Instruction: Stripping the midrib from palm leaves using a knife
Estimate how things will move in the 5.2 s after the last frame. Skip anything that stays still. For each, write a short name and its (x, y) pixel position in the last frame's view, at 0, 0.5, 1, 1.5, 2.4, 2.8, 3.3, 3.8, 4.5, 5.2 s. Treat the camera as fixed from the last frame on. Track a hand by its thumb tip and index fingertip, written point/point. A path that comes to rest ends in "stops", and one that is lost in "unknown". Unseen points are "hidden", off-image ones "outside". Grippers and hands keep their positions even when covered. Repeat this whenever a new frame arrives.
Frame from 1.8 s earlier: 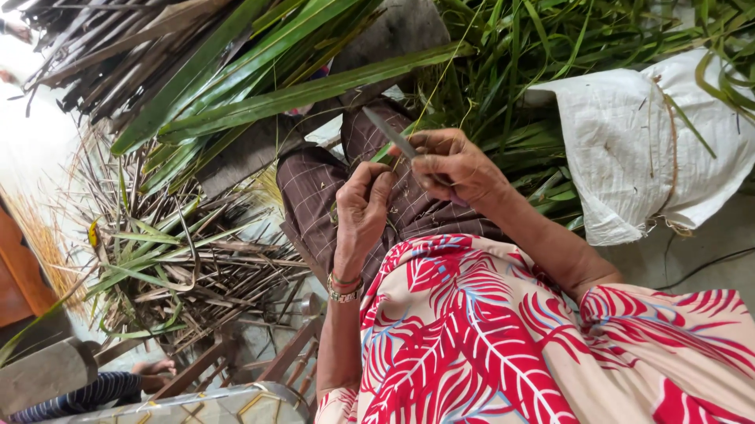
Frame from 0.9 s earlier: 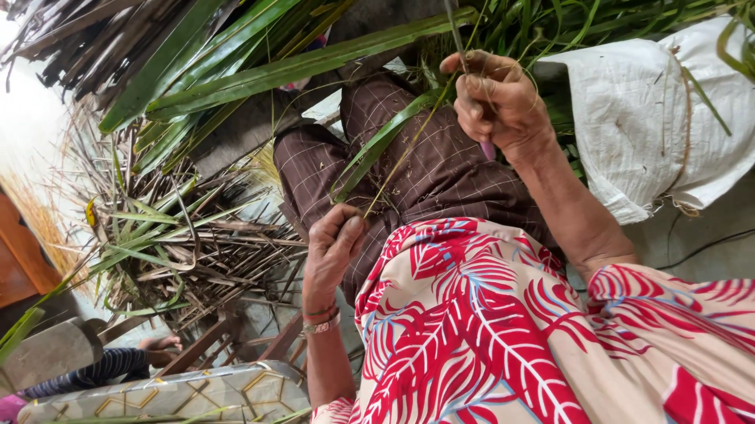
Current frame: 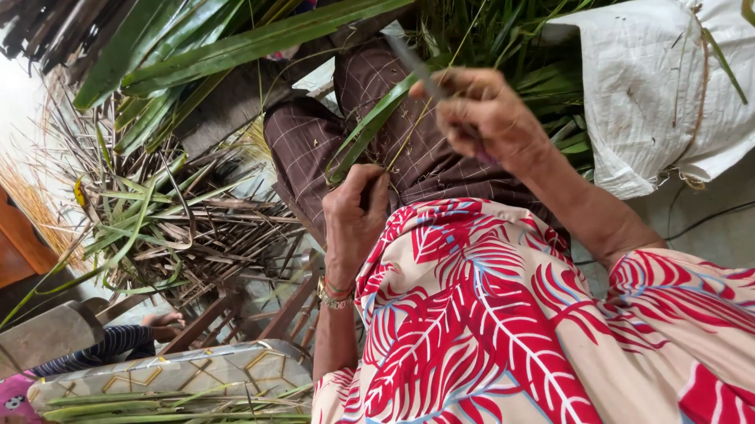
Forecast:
knife with purple handle: (436, 94) (426, 120) (432, 107) (429, 122) (402, 153) (444, 92) (455, 87) (497, 56) (542, 27) (542, 52)
thin palm leaf midrib: (434, 94) (428, 96) (428, 99) (418, 94) (426, 94) (426, 109) (419, 122) (413, 128) (386, 138) (348, 42)
left hand: (386, 178)/(389, 177) (383, 174)/(389, 175) (370, 186)/(375, 189) (375, 186)/(384, 194) (385, 180)/(389, 186) (377, 204)/(381, 205) (358, 233)/(363, 235) (324, 263)/(328, 262) (255, 259)/(260, 255) (345, 123)/(352, 118)
right hand: (442, 113)/(426, 98) (433, 134)/(427, 113) (435, 128)/(418, 103) (430, 128)/(418, 101) (414, 168)/(393, 155) (452, 102)/(427, 88) (459, 87)/(435, 74) (502, 31)/(478, 16) outside (526, 70)/(526, 36)

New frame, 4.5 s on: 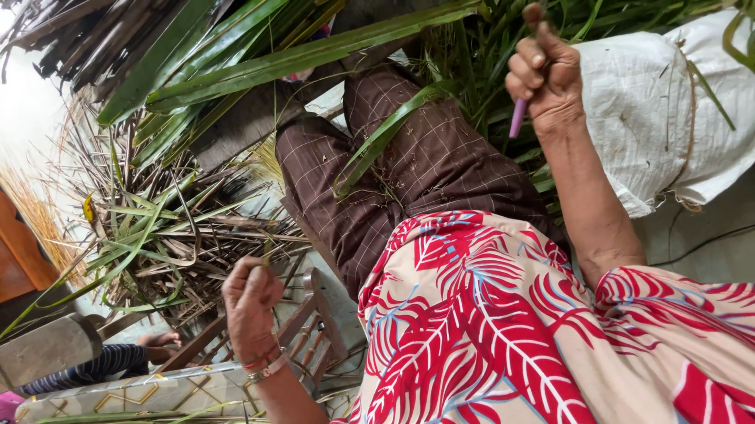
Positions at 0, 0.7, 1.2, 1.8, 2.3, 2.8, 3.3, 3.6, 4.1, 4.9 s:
knife with purple handle: (533, 61) (534, 83) (453, 57) (443, 116) (483, 71) (423, 123) (426, 121) (410, 155) (414, 141) (437, 119)
thin palm leaf midrib: (389, 159) (357, 73) (443, 77) (465, 79) (446, 100) (373, 145) (398, 146) (395, 151) (403, 157) (419, 163)
left hand: (261, 272)/(265, 268) (352, 144)/(358, 140) (413, 140)/(416, 137) (427, 150)/(428, 148) (398, 157)/(399, 153) (383, 144)/(378, 138) (389, 159)/(383, 150) (389, 165)/(392, 164) (396, 179)/(401, 181) (406, 190)/(414, 195)
right hand: (551, 23)/(535, 11) (520, 99)/(519, 69) (455, 68)/(447, 55) (449, 118)/(443, 111) (481, 80)/(474, 62) (419, 125)/(414, 125) (423, 129)/(414, 118) (411, 161)/(405, 147) (418, 152)/(407, 140) (446, 128)/(428, 120)

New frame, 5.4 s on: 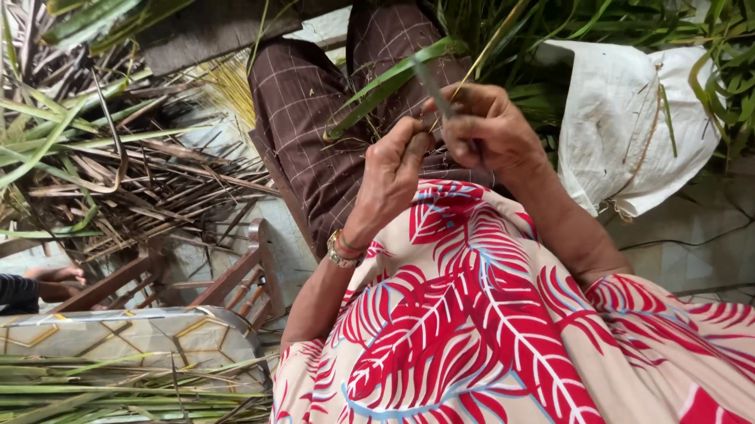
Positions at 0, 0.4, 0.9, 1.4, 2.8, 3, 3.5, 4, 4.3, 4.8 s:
knife with purple handle: (447, 113) (574, 30) (463, 102) (571, 40) (461, 105) (507, 80) (565, 35) (534, 60) (517, 62) (521, 80)
thin palm leaf midrib: (439, 115) (411, 142) (437, 122) (434, 136) (436, 123) (437, 126) (206, 156) (118, 268) (155, 213) (249, 194)
left hand: (423, 135)/(435, 143) (405, 157)/(413, 163) (430, 136)/(432, 140) (421, 156)/(424, 158) (417, 154)/(421, 158) (409, 165)/(413, 169) (213, 164)/(208, 156) (97, 263)/(110, 251) (181, 219)/(164, 217) (248, 201)/(247, 196)
right hand: (453, 125)/(442, 92) outside (466, 106)/(463, 87) (579, 7)/(566, 11) (464, 109)/(448, 97) (513, 49)/(497, 43) (564, 23)/(559, 19) (532, 43)/(524, 41) (512, 44)/(503, 42) (514, 61)/(506, 59)

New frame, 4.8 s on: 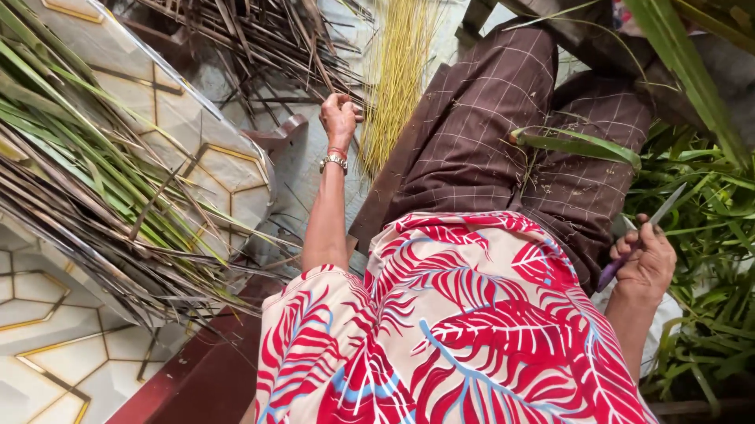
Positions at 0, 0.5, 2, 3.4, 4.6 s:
knife with purple handle: (641, 237) (634, 220) (609, 202) (567, 200) (557, 207)
thin palm leaf midrib: (354, 100) (402, 40) hidden hidden hidden
long green palm leaf: (690, 71) (690, 71) outside outside outside
left hand: (346, 105)/(350, 100) (406, 77)/(404, 63) (554, 43)/(538, 64) (557, 152)/(553, 144) (572, 156)/(568, 154)
right hand: (652, 222)/(646, 214) (642, 207)/(636, 200) (603, 201)/(596, 188) (564, 204)/(555, 199) (553, 212)/(545, 206)

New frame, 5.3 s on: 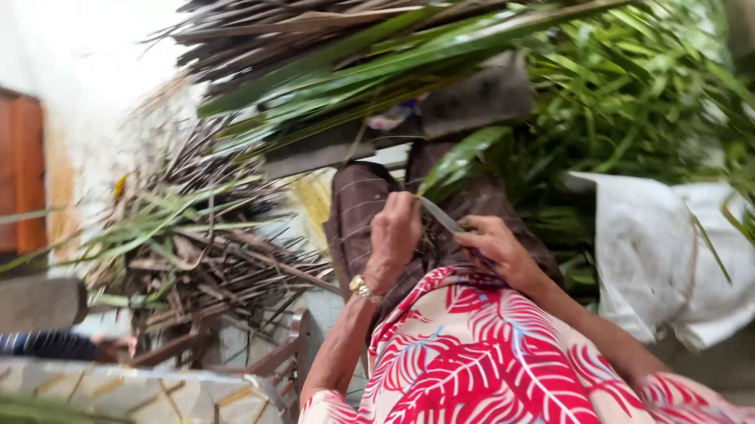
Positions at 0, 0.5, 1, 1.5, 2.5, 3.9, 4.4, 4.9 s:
knife with purple handle: (458, 231) (538, 186) (539, 184) (540, 181) (521, 191) hidden (504, 196) (489, 201)
long green palm leaf: (470, 153) (559, 164) (470, 150) (527, 157) (529, 159) (516, 176) (494, 164) (537, 134)
left hand: (418, 205)/(416, 206) (439, 235)/(440, 235) (377, 223)/(375, 220) (503, 192)/(505, 188) (508, 183)/(513, 188) (387, 261)/(389, 267) (464, 206)/(466, 201) (475, 193)/(478, 188)
right hand: (462, 238)/(460, 246) (534, 187)/(537, 189) unknown

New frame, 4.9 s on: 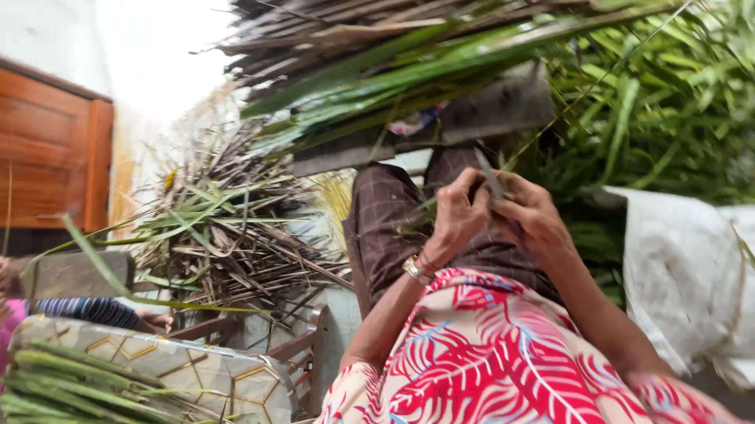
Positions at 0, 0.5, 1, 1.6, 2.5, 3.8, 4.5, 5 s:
knife with purple handle: (499, 196) (522, 182) (510, 189) (601, 159) (548, 199) (595, 157) (553, 173) (509, 190)
long green palm leaf: (549, 127) (522, 167) (536, 165) (536, 186) (501, 190) (515, 193) (484, 185) (518, 183)
left hand: (483, 186)/(486, 181) (488, 195)/(492, 199) (494, 201)/(499, 210) (441, 252)/(442, 253) (441, 222)/(445, 218) (412, 267)/(414, 269) (408, 192)/(404, 185) (493, 220)/(493, 211)
right hand: (497, 200)/(491, 179) (516, 191)/(508, 168) (513, 198)/(509, 179) (603, 150)/(593, 144) (548, 206)/(542, 178) (601, 142)/(586, 126) (547, 175)/(540, 165) (506, 186)/(504, 174)

